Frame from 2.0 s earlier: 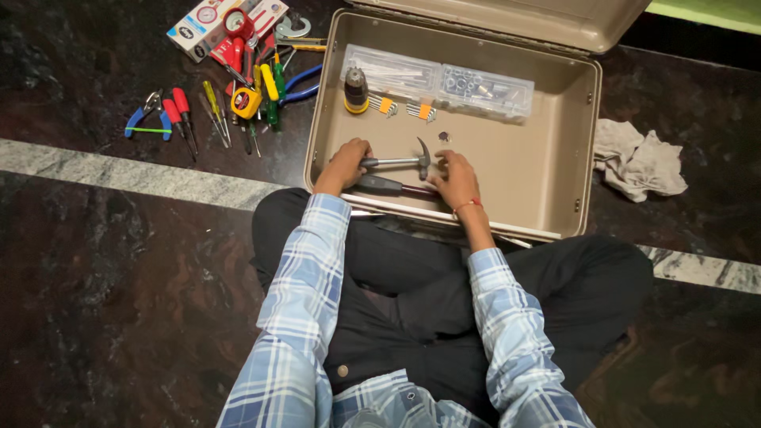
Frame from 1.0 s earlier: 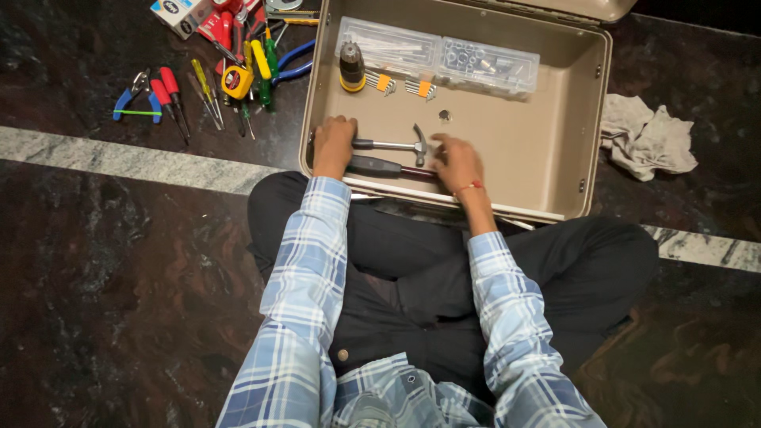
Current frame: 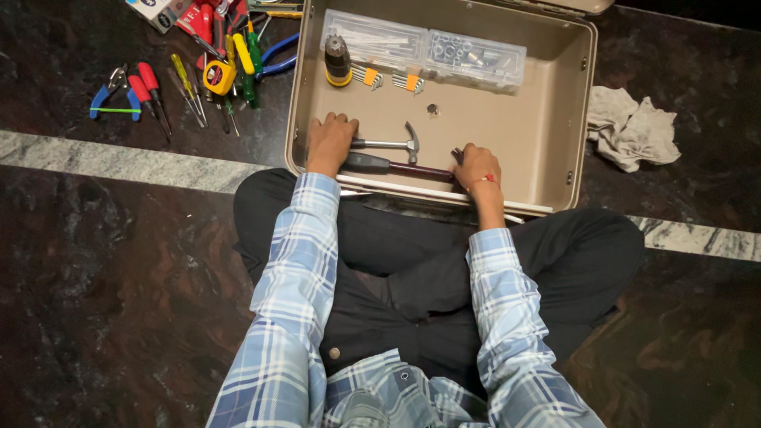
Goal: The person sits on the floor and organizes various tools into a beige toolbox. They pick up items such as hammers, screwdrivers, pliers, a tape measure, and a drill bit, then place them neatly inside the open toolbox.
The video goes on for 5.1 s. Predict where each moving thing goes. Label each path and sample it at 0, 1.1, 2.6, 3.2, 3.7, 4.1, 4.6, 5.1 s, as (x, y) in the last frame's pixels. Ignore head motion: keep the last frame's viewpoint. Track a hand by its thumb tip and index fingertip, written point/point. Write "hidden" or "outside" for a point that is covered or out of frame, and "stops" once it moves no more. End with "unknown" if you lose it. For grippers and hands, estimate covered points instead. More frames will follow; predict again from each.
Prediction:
small steel claw hammer with black grip: (370, 144) (399, 151) (361, 146) (352, 147) stops
red-handled screwdriver: (145, 100) (145, 100) (145, 100) (145, 100) (145, 100) (145, 100) (145, 100) (145, 118)
left hand: (347, 132)/(353, 131) (378, 141)/(389, 145) (337, 135)/(346, 131) (307, 100)/(301, 90) (147, 168)/(165, 139) (126, 176)/(145, 152) (127, 172)/(153, 151) (132, 166)/(163, 147)
right hand: (452, 167)/(467, 157) (450, 176)/(458, 160) (449, 177)/(458, 159) (361, 147)/(367, 115) (186, 144)/(175, 118) (171, 151)/(153, 129) (164, 150)/(151, 127) (160, 143)/(159, 134)

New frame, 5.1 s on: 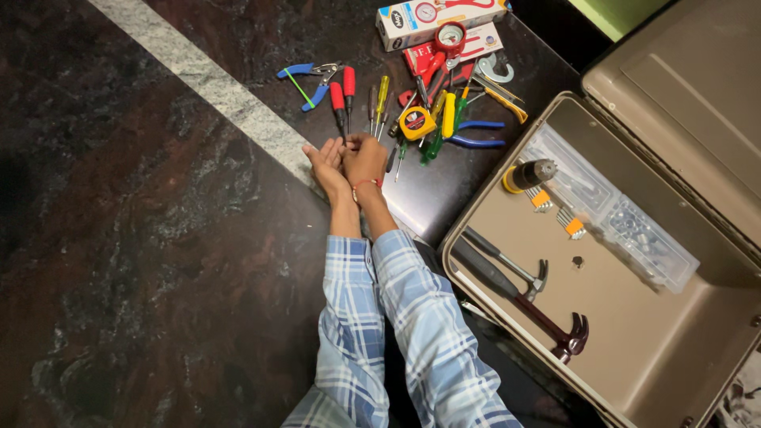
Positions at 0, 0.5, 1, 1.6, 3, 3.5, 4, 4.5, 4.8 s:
red-handled screwdriver: (340, 111) (354, 128) (513, 193) (526, 244) (509, 249) stops
red-handled screwdriver: (350, 96) (350, 96) (350, 96) (350, 96) (350, 96) (350, 96) (350, 96) (370, 127) (373, 145)
left hand: (304, 148)/(332, 138) (342, 131)/(343, 119) (509, 180)/(505, 157) (502, 225)/(506, 225) (352, 136)/(360, 127) (351, 141)/(355, 133) (357, 147)/(363, 141) (357, 145)/(353, 133) (343, 139)/(344, 127)
right hand: (346, 148)/(350, 139) (381, 162)/(379, 153) (545, 231)/(543, 224) (560, 274)/(560, 269) (422, 179)/(427, 155) (364, 154)/(372, 124) (374, 140)/(376, 131) (401, 148)/(401, 146) (419, 159)/(418, 156)

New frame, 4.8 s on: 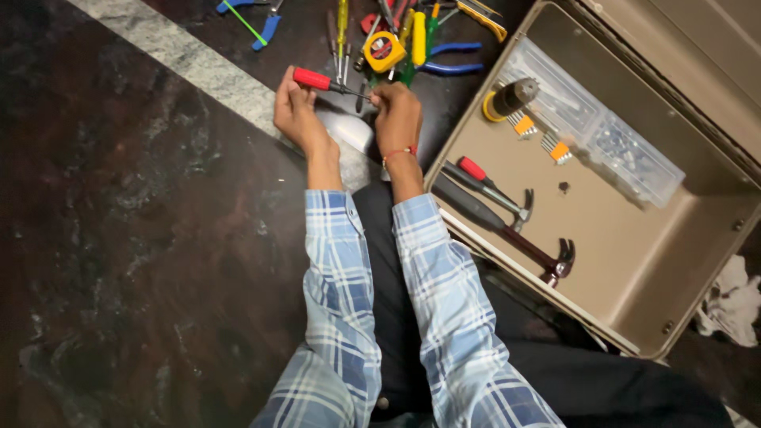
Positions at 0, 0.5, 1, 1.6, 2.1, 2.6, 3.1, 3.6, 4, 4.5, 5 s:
red-handled screwdriver: (329, 84) (503, 135) (514, 170) (499, 175) (497, 173) (491, 172) (489, 171) (503, 171) stops
small blue-handled wire cutter pliers: (259, 11) (259, 11) (259, 11) (259, 11) (259, 11) (259, 11) (259, 11) (259, 11) (259, 11) (259, 11) (281, 21)
left hand: (291, 82)/(291, 67) (473, 112)/(473, 104) (489, 155)/(492, 154) (476, 156)/(486, 150) (474, 155)/(483, 147) (471, 158)/(480, 148) (472, 156)/(482, 147) (457, 112)/(459, 81) (238, 100)/(249, 69) (226, 85)/(240, 57) (231, 69)/(255, 50)
right hand: (378, 94)/(375, 91) (534, 165)/(536, 162) (545, 192)/(542, 190) (533, 200)/(522, 193) (514, 199)/(517, 189) (506, 192)/(506, 185) (506, 189)/(509, 181) (479, 131)/(485, 110) (276, 96)/(285, 59) (274, 75)/(280, 35) (275, 70)/(274, 37)

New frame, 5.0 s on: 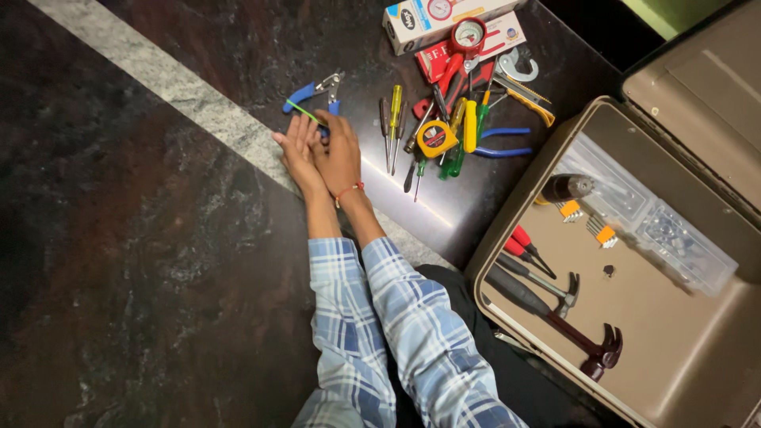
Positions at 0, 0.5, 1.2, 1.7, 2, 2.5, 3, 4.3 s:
small blue-handled wire cutter pliers: (323, 95) (330, 126) (456, 192) (633, 295) (636, 307) (612, 303) (619, 317) (577, 309)
green rubber band: (304, 112) (324, 138) (443, 224) (607, 330) (636, 346) (657, 320) (666, 327) (670, 341)
left hand: (274, 137)/(296, 116) (294, 142)/(313, 123) (422, 211)/(448, 171) (610, 303)/(624, 275) (615, 312)/(616, 289) (619, 320)/(610, 304) (624, 322)/(623, 321) (601, 311)/(598, 305)
right hand: (316, 141)/(318, 113) (332, 159)/(336, 144) (451, 240)/(452, 231) (629, 346)/(628, 338) (667, 361)/(686, 361) (639, 333)/(664, 319) (653, 332)/(661, 328) (679, 336)/(682, 336)

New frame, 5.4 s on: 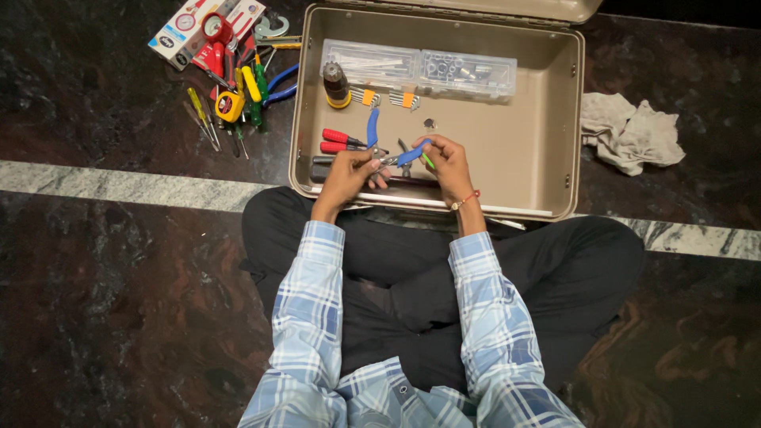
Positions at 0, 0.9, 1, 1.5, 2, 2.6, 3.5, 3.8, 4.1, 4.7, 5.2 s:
small blue-handled wire cutter pliers: (383, 153) (377, 144) (382, 145) (419, 141) (463, 164) (502, 181) (507, 190) (510, 195) (508, 190) (493, 186) (493, 186)
green rubber band: (427, 160) (419, 168) (423, 166) (467, 150) (503, 144) hidden hidden hidden (544, 178) (514, 171) (490, 166)
left hand: (379, 162)/(386, 159) (381, 153)/(372, 136) (382, 152)/(375, 139) (404, 133)/(405, 123) (449, 144)/(449, 127) (489, 153)/(490, 149) (524, 186)/(524, 184) (520, 193)/(526, 187) (517, 183)/(524, 175) (412, 179)/(410, 174) (409, 167)/(411, 170)
right hand: (422, 147)/(416, 146) (414, 154)/(410, 149) (418, 152)/(413, 149) (463, 132)/(457, 132) (491, 130)/(490, 131) (543, 159)/(539, 157) (544, 159)/(546, 155) (546, 159)/(545, 157) (542, 163)/(540, 160) (511, 194)/(514, 183) (490, 155)/(491, 150)

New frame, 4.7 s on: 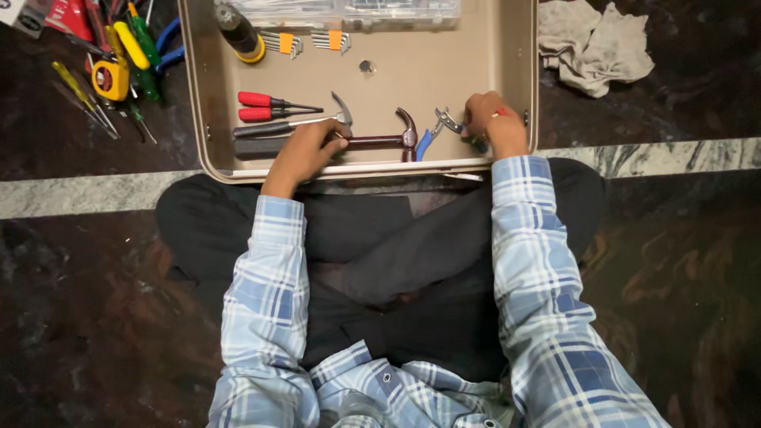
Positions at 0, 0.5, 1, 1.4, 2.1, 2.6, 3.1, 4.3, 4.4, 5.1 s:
green rubber band: (468, 113) (441, 108) (360, 115) (335, 99) (310, 2) outside (299, 6) stops
yellow tape measure: (109, 80) (109, 80) (109, 80) (109, 80) (109, 80) (109, 80) (109, 80) (111, 87) (107, 89) (87, 87)
left hand: (346, 144)/(344, 136) (342, 127)/(346, 128) (347, 124)/(346, 122) (320, 94)/(319, 93) (301, 32)/(293, 21) (269, 2)/outside (40, 46)/(63, 25) (93, 113)/(107, 95) (89, 114)/(103, 93) (60, 126)/(75, 103)
right hand: (467, 137)/(470, 123) (438, 99)/(440, 91) (350, 113)/(348, 106) (337, 91)/(338, 84) outside outside (79, 25)/(97, 18) (117, 89)/(89, 71) (115, 89)/(87, 72) (97, 77)/(74, 69)

